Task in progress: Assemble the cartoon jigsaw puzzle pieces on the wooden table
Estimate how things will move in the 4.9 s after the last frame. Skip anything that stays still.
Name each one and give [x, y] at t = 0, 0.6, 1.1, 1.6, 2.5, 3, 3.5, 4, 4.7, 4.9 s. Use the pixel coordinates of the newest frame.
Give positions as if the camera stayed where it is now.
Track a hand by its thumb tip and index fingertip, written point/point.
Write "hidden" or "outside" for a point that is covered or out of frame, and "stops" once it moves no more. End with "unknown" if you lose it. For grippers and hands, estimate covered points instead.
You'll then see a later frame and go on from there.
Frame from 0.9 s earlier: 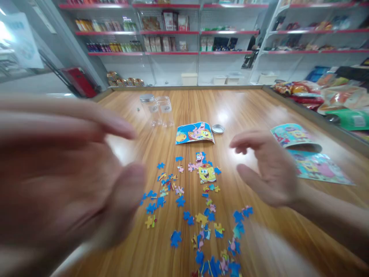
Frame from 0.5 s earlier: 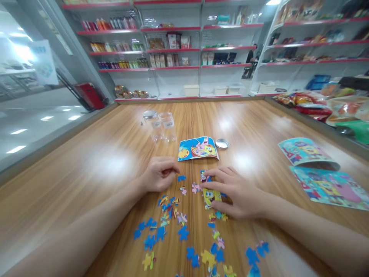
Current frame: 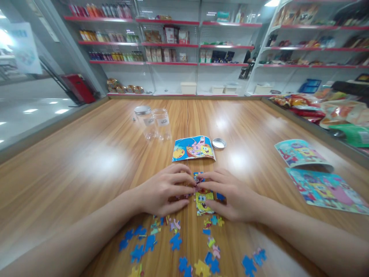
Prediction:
left hand: [187, 200]/[199, 194] [187, 197]/[199, 194] [187, 197]/[200, 194] [175, 176]/[180, 176] [174, 193]/[182, 190] [178, 195]/[180, 193] [179, 202]/[177, 189] [179, 201]/[179, 192] [177, 196]/[179, 194] [177, 198]/[183, 196]
right hand: [208, 203]/[198, 190] [210, 202]/[200, 194] [207, 254]/[200, 252] [209, 202]/[201, 191] [207, 204]/[197, 192] [208, 203]/[198, 192] [209, 203]/[198, 192] [208, 201]/[199, 191] [211, 194]/[202, 189] [211, 195]/[203, 190]

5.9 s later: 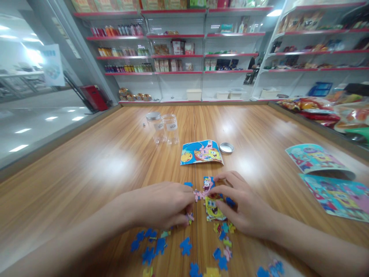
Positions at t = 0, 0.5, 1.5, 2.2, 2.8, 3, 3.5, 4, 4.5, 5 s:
pink puzzle piece with purple and yellow markings: [190, 218] [198, 203] [199, 203] [198, 206] [199, 205] stops
left hand: [187, 223]/[187, 215] [194, 210]/[192, 203] [198, 212]/[198, 201] [197, 214]/[202, 204] [198, 210]/[198, 205] [198, 212]/[197, 205] [198, 210]/[193, 207] [197, 209]/[189, 205] [198, 212]/[201, 202] [198, 212]/[202, 198]

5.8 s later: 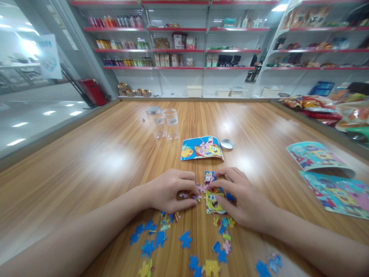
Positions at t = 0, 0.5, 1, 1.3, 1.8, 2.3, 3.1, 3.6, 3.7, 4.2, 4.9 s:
left hand: [196, 204]/[198, 198] [195, 201]/[197, 199] [192, 198]/[197, 198] [190, 197]/[196, 197] [191, 198]/[199, 199] [191, 198]/[205, 194] [196, 198]/[208, 194] [194, 197]/[206, 196] [194, 197]/[206, 196] [155, 182]/[152, 181] [183, 197]/[182, 195]

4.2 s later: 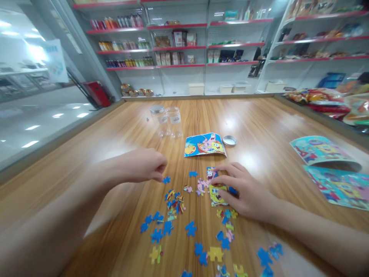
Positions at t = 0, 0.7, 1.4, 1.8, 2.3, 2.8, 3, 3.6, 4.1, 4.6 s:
pink puzzle piece with a striped edge: [188, 189] [189, 189] [189, 188] [192, 191] [205, 193] stops
left hand: [160, 177]/[158, 177] [187, 191]/[187, 189] [186, 195]/[187, 191] [190, 198]/[190, 193] [207, 204]/[204, 191] [207, 200]/[206, 189] [208, 199]/[206, 189] [207, 207]/[207, 185] [192, 189]/[204, 193] [190, 190]/[204, 195]
right hand: [222, 190]/[212, 184] [221, 190]/[212, 184] [221, 190]/[211, 184] [222, 190]/[212, 184] [222, 191]/[213, 185] [222, 190]/[213, 184] [222, 190]/[212, 184] [223, 191]/[212, 184] [222, 192]/[211, 186] [222, 204]/[209, 198]

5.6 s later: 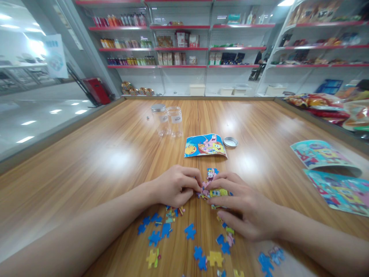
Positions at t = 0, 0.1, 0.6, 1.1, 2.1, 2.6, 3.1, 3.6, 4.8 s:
pink puzzle piece with a striped edge: [205, 194] [205, 195] [205, 220] stops
pink and green puzzle piece: [230, 239] [230, 239] [230, 239] [227, 237] [226, 244] [216, 190] [211, 189] [207, 190] [207, 190]
right hand: [224, 211]/[212, 209] [224, 212]/[213, 210] [232, 226]/[210, 229] [230, 246]/[225, 236] [230, 243]/[230, 241] [226, 195]/[215, 193] [217, 194]/[211, 189] [219, 203]/[209, 201] [223, 206]/[231, 214]

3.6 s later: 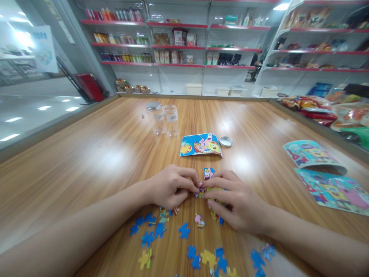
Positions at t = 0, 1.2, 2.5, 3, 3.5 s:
right hand: [213, 202]/[203, 200] [217, 205]/[225, 213] unknown

